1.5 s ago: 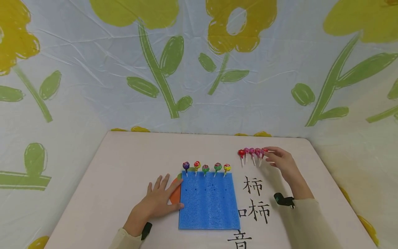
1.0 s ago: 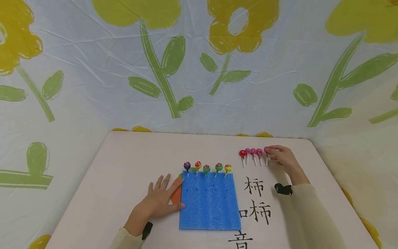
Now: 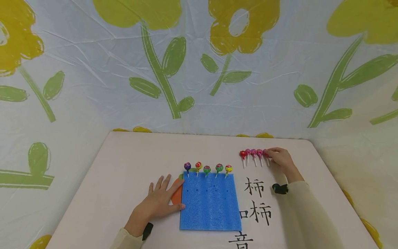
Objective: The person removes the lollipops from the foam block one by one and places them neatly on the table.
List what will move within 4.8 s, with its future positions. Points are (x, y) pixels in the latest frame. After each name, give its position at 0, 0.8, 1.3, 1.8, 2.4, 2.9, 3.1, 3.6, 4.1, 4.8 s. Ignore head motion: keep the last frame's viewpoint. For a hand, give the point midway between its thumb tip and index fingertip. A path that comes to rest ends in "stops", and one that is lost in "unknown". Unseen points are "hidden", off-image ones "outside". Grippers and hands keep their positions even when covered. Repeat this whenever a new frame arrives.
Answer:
yellow lollipop: (229, 169) (229, 169) (229, 169) (229, 169) (228, 169) (230, 168) (230, 166) (242, 166) (249, 168) (246, 171)
right hand: (274, 150) (276, 149) (261, 155) (240, 166) (236, 169) (237, 168) (238, 166) (250, 164) (257, 166) (254, 170)

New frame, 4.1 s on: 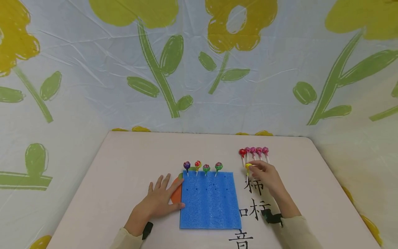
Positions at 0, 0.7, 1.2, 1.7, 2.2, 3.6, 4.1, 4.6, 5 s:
green lollipop: (219, 166) (219, 166) (219, 166) (219, 166) (219, 166) (221, 163) (237, 160) (254, 161) (255, 165)
right hand: (256, 165) (254, 168) (256, 167) (245, 164) (235, 164) (230, 162) (247, 158) (263, 158) (262, 162)

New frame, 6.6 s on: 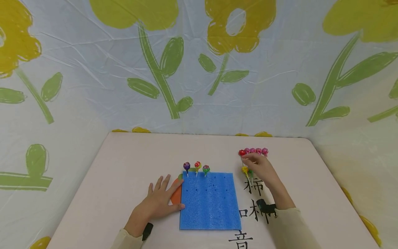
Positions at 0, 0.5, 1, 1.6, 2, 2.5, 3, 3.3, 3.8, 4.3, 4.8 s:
green lollipop: (206, 169) (206, 169) (206, 169) (206, 169) (207, 167) (219, 163) (244, 160) (257, 161) (259, 167) stops
right hand: (249, 159) (233, 163) (218, 166) (212, 169) (214, 167) (227, 162) (252, 159) (266, 159) (266, 166) stops

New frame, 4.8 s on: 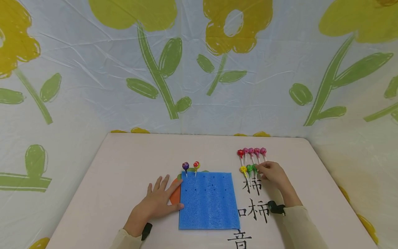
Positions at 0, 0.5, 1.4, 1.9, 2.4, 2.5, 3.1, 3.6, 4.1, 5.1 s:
red and yellow lollipop: (197, 165) (197, 165) (197, 165) (196, 165) (196, 165) (196, 165) (201, 161) (228, 159) (254, 160) (262, 169)
right hand: (264, 167) (254, 159) (214, 161) (204, 165) (203, 165) (203, 165) (208, 160) (234, 158) (262, 158) (269, 167)

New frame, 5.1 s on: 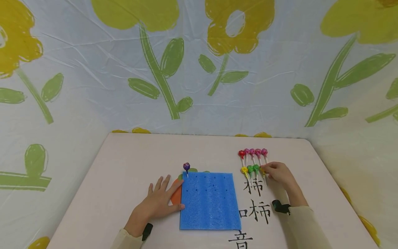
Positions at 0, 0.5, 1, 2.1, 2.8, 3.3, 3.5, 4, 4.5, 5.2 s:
purple lollipop: (187, 166) (187, 166) (187, 166) (187, 166) (186, 167) (186, 167) (187, 164) (202, 158) (232, 158) (267, 162)
right hand: (270, 168) (271, 168) (273, 165) (222, 156) (195, 164) (193, 166) (193, 164) (209, 158) (238, 158) (274, 161)

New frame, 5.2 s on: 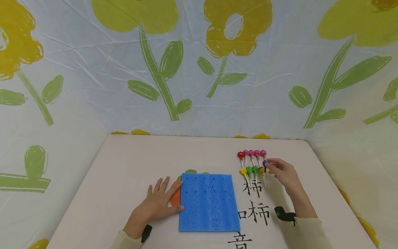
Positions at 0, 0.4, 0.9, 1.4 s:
purple lollipop: (266, 163) (269, 168) stops
right hand: (273, 162) (277, 167) stops

